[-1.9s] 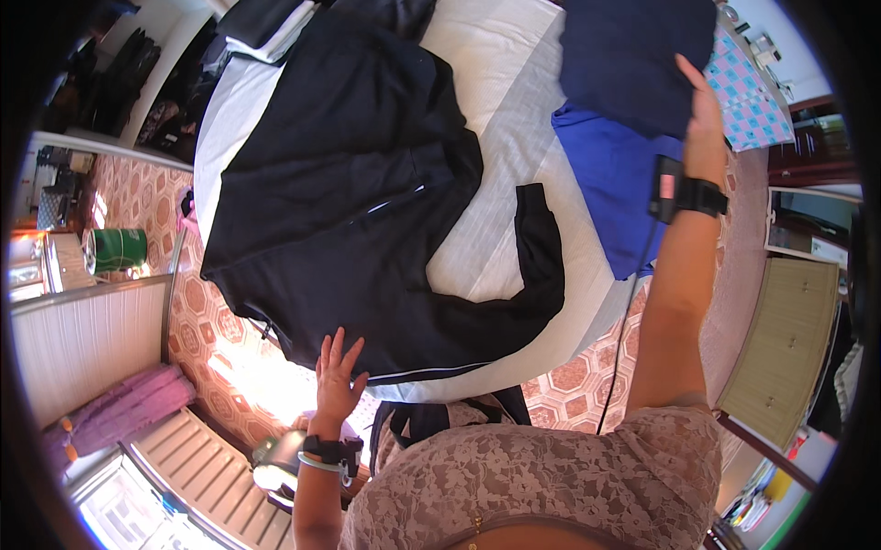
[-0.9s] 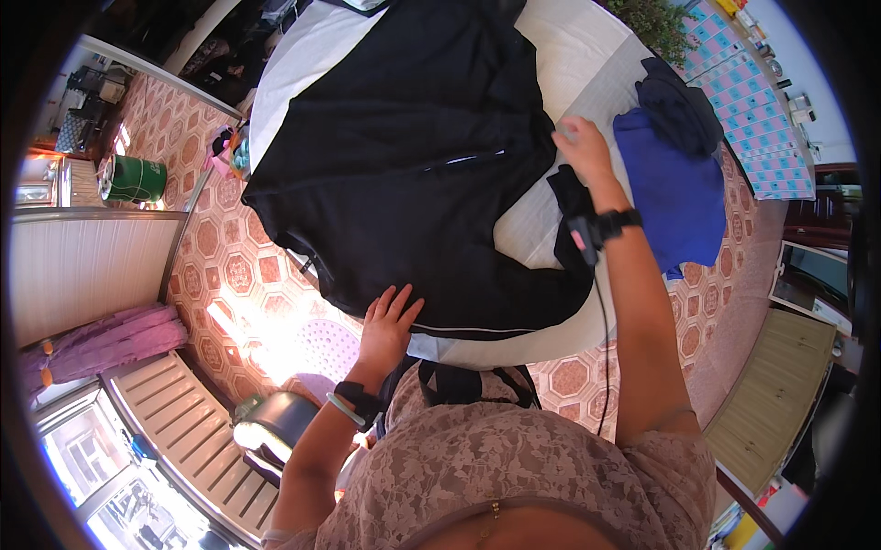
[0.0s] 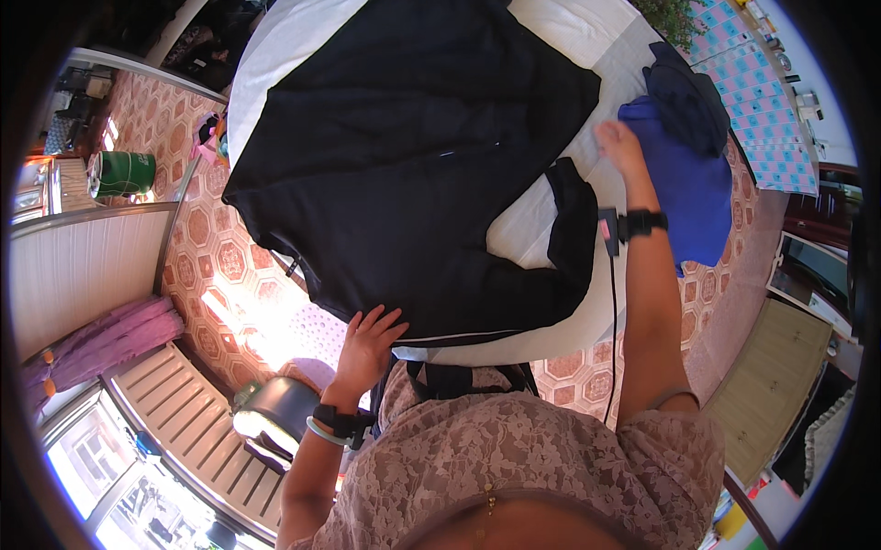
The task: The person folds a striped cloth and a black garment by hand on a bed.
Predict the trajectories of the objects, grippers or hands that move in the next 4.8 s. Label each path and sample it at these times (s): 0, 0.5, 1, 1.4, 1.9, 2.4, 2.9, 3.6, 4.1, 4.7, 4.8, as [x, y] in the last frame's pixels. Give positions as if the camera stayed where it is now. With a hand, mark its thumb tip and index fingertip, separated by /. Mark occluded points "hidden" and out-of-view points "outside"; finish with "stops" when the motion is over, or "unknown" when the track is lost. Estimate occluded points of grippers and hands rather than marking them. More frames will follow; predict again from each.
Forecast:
black jacket with white piping: [406, 172] [391, 188] [404, 192] [401, 176] [394, 177] [410, 181] [411, 187] [385, 198] [381, 162] stops
left hand: [384, 346]/[404, 325] [394, 330]/[420, 305] [415, 318]/[433, 299] [470, 302]/[485, 271] [493, 271]/[497, 265] [493, 286]/[512, 265] [408, 349]/[431, 321] [391, 335]/[418, 323] [396, 316]/[409, 299] [395, 310]/[399, 302] [396, 310]/[399, 303]
right hand: [593, 124]/[604, 124] [658, 223]/[654, 207] [642, 379]/[648, 371] [647, 294]/[652, 285] [575, 83]/[581, 99] [587, 96]/[590, 99] [597, 353]/[577, 364] [680, 385]/[685, 369] [700, 78]/[681, 72] [488, 82]/[489, 70] [501, 162]/[503, 146]

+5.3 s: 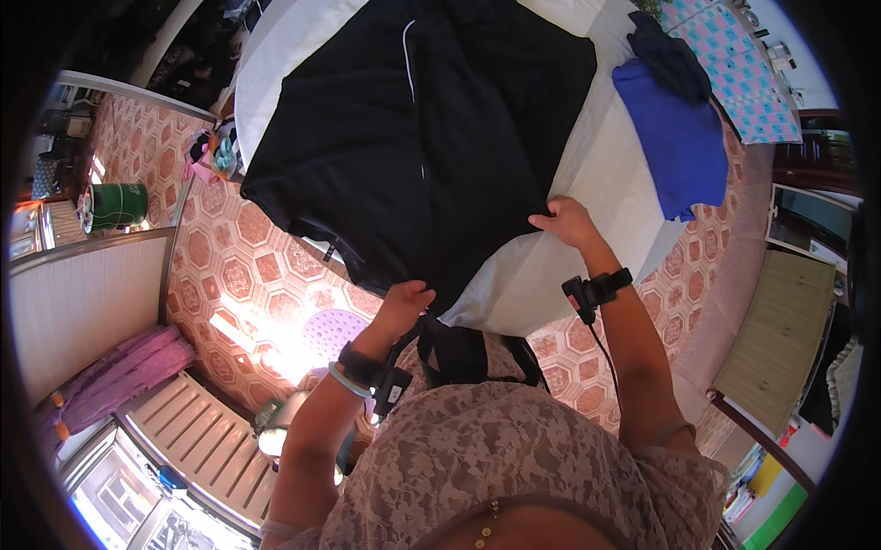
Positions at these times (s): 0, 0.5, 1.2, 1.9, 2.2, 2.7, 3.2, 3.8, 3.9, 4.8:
black jacket with white piping: [420, 144] [421, 142] [418, 130] [413, 162] [429, 172] [431, 161] [433, 160] [443, 154] [443, 154] [443, 122]
left hand: [432, 291]/[431, 299] [309, 245]/[312, 236] [280, 168]/[271, 179] [259, 201]/[263, 194] [271, 223]/[273, 219] [268, 165]/[270, 153] [296, 145]/[291, 135] [360, 33]/[365, 15] [364, 29]/[370, 11] outside
right hand: [529, 221]/[555, 225] [537, 222]/[547, 224] [470, 287]/[469, 295] [506, 335]/[512, 329] [491, 331]/[496, 331] [535, 301]/[542, 301] [453, 273]/[457, 266] [583, 169]/[582, 167] [589, 161]/[587, 160] [604, 84]/[607, 88]

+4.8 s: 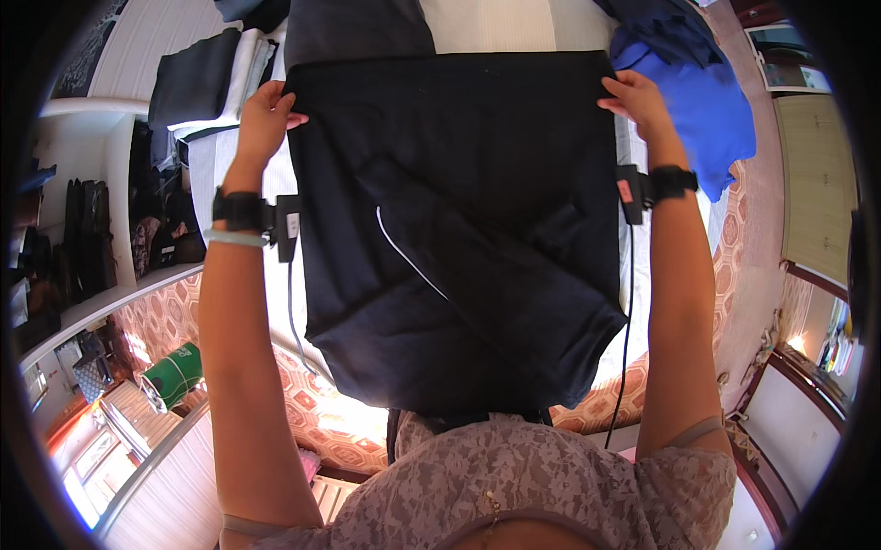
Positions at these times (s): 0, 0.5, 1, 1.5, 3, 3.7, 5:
black jacket with white piping: [461, 227] [470, 240] [473, 246] [464, 242] [459, 370] [470, 326] [458, 370]
left hand: [294, 92]/[295, 87] [354, 160]/[358, 133] [333, 140]/[322, 121] [325, 105]/[308, 84] [337, 414]/[344, 413] [359, 376]/[337, 355] [221, 432]/[211, 394]
right hand: [600, 76]/[604, 78] [618, 129]/[625, 104] [627, 174]/[631, 158] [585, 72]/[592, 65] [591, 404]/[594, 403] [595, 369]/[615, 356] [729, 400]/[721, 368]

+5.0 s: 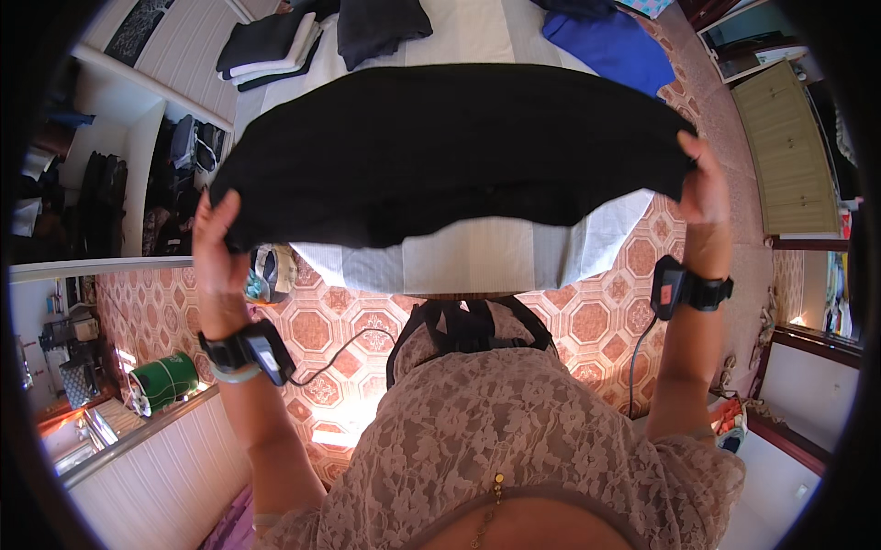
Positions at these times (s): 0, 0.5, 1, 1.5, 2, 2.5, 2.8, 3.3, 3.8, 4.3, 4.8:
black jacket with white piping: [454, 148] [455, 202] [457, 213] [461, 213] [453, 206] [448, 200] [452, 204] [450, 201] [451, 200] [447, 186] [452, 194]
left hand: [233, 195]/[240, 167] [311, 232]/[309, 238] [344, 152]/[335, 152] [343, 139]/[339, 124] [429, 176]/[421, 138] [452, 231]/[456, 189] [367, 280]/[367, 246] [386, 292]/[383, 256] [354, 279]/[366, 253] [329, 233]/[338, 228] [335, 268]/[341, 259]
right hand: [680, 135]/[658, 121] [607, 167]/[604, 170] [551, 123]/[559, 118] [572, 113]/[578, 108] [491, 149]/[489, 115] [478, 211]/[469, 168] [553, 232]/[548, 197] [579, 249]/[556, 215] [586, 233]/[566, 217] [561, 235]/[541, 179] [579, 248]/[562, 230]

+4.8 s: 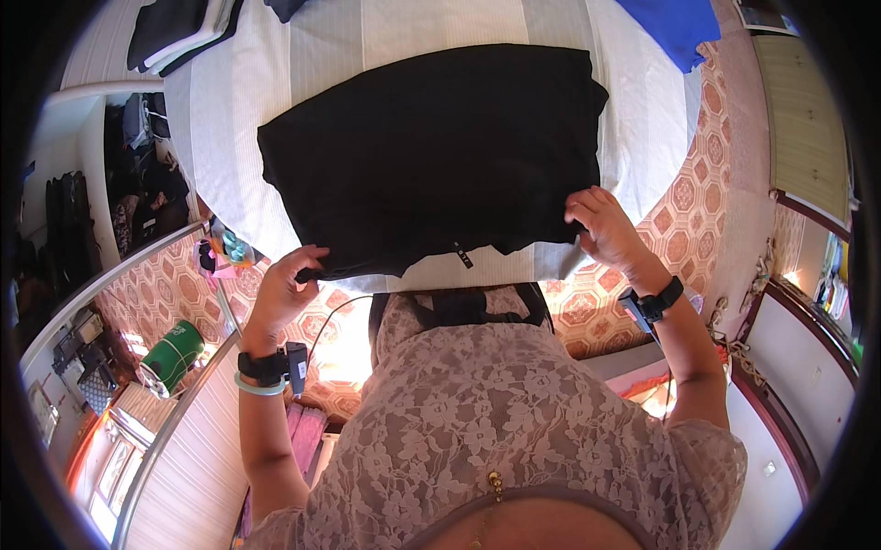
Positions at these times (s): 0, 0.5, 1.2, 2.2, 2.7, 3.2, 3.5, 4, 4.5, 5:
black jacket with white piping: [438, 158] [435, 155] [426, 115] [429, 109] [433, 116] [398, 110] [422, 105] [416, 113] [456, 98] [490, 86]
left hand: [312, 278]/[317, 267] [306, 265]/[314, 249] [272, 155]/[269, 136] [336, 157]/[314, 121] [420, 116]/[421, 87] [421, 84]/[422, 64] [299, 168]/[257, 174] [294, 161]/[287, 166] [353, 116]/[335, 97] [465, 75]/[438, 67]
right hand: [588, 234]/[570, 215] [591, 210]/[577, 197] [567, 67]/[563, 61] [520, 86]/[529, 49] [579, 96]/[594, 93] [494, 60]/[479, 34] [588, 52]/[575, 36] [327, 136]/[346, 95] [414, 64]/[379, 67] [515, 84]/[444, 81]

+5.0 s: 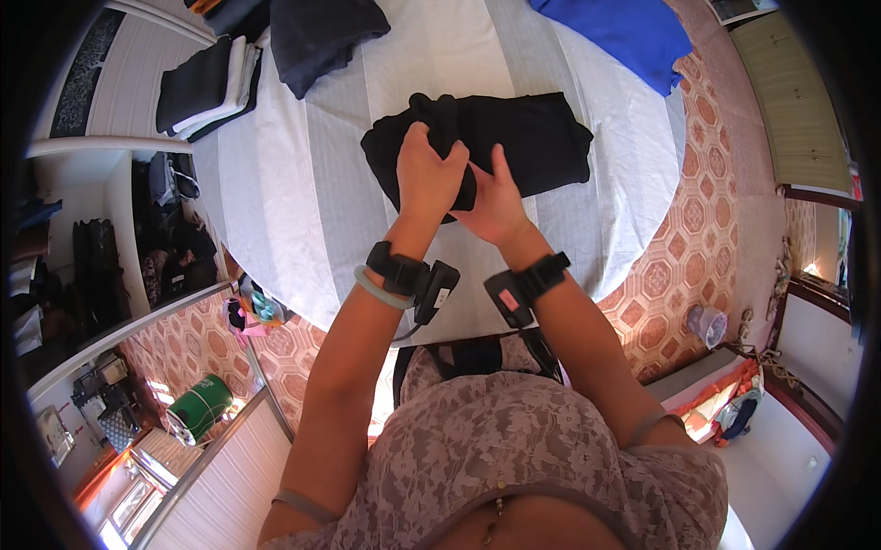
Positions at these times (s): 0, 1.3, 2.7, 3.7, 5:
black jacket with white piping: [482, 148] [436, 175] [442, 220] [448, 188] [441, 166]
left hand: [458, 142]/[434, 137] [274, 238]/[256, 225] [270, 167]/[265, 163] [370, 344]/[356, 329] [285, 152]/[276, 161]
right hand: [503, 143]/[443, 148] [512, 124]/[513, 106] [539, 85]/[534, 76] [626, 219]/[624, 209] [403, 193]/[402, 174]

